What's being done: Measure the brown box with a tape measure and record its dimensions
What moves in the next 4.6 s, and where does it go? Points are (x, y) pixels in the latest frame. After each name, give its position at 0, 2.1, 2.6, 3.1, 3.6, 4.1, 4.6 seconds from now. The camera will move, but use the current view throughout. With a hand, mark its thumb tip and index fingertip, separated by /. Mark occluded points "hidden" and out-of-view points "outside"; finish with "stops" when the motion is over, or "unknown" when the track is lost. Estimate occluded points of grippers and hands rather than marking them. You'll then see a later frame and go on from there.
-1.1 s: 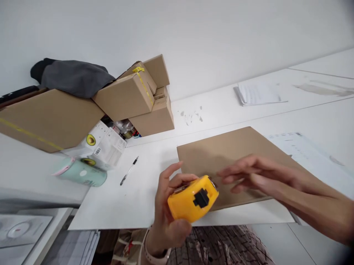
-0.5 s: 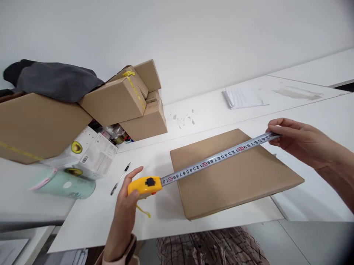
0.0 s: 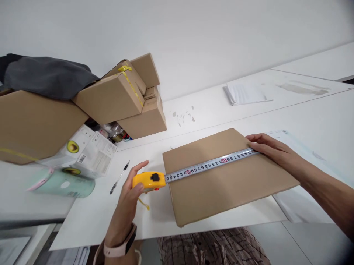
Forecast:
yellow tape measure: (149, 181) (149, 241) (201, 257) (226, 245) (226, 249) (211, 253) (161, 222)
left hand: (145, 179)/(146, 163) (149, 255)/(156, 203) outside/(210, 217) unknown

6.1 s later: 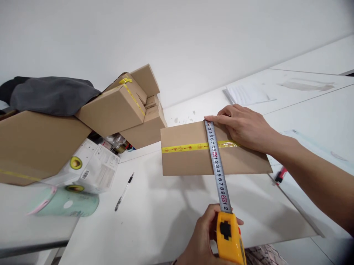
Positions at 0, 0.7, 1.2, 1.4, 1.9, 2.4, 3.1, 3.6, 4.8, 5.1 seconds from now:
yellow tape measure: (230, 237) (231, 250) (232, 262) outside (169, 229) (151, 224) stops
brown cardboard box with yellow tape: (213, 149) (210, 167) (168, 173) stops
red and black pen: (281, 175) (281, 175) (281, 175) (281, 175) (281, 175) (299, 166) outside hidden (239, 140) (215, 121)
printed paper form: (321, 173) (321, 173) (321, 173) (321, 173) (321, 173) (321, 173) outside hidden (221, 192) (224, 193)
right hand: (223, 121)/(205, 119) (222, 165)/(217, 148) unknown

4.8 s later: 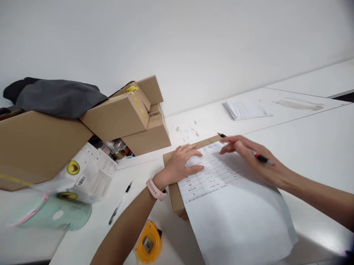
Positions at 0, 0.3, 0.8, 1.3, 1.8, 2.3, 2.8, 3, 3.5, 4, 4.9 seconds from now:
red and black pen: (252, 152) (227, 133) (219, 127) stops
printed paper form: (235, 206) (238, 208) (233, 197) (233, 195) (233, 194) (233, 195) (234, 195) stops
right hand: (230, 146)/(218, 144) (204, 132)/(211, 140) (203, 140)/(212, 144) (203, 144)/(212, 146) (204, 145)/(213, 146) (205, 145)/(214, 146) stops

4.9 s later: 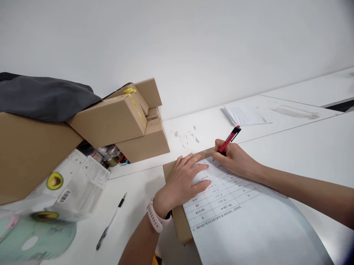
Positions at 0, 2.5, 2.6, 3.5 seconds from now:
red and black pen: (228, 140) hidden outside (302, 225)
printed paper form: (249, 221) hidden (294, 197) (294, 197)
left hand: (211, 183)/(208, 168) (150, 261)/(135, 241) (154, 262)/(138, 242) unknown

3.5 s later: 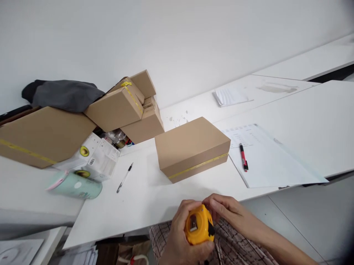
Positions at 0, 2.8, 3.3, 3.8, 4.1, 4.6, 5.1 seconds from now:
yellow tape measure: (200, 225) (190, 182) (197, 190) (154, 196) (147, 176) (184, 176) (191, 178)
brown cardboard box with yellow tape: (192, 149) (192, 149) (192, 149) (193, 149) (194, 149) (182, 138) (182, 134)
left hand: (214, 247)/(204, 206) (187, 189)/(196, 173) unknown
right hand: (208, 203)/(207, 216) (169, 127)/(181, 127) (170, 120)/(180, 124) unknown

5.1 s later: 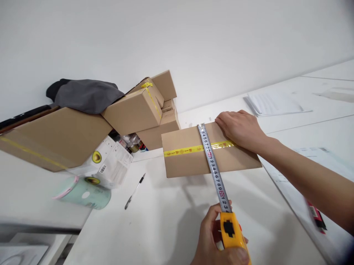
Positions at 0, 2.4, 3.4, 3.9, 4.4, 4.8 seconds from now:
yellow tape measure: (233, 234) hidden (164, 227) stops
brown cardboard box with yellow tape: (210, 151) (208, 170) stops
red and black pen: (316, 215) (310, 191) (340, 201) outside (283, 183) (220, 165)
printed paper form: (318, 202) (318, 202) (318, 202) outside (238, 231) (229, 214)
right hand: (220, 120)/(218, 125) (303, 199)/(308, 198) (326, 204)/(321, 197) (347, 211)/(348, 200) unknown

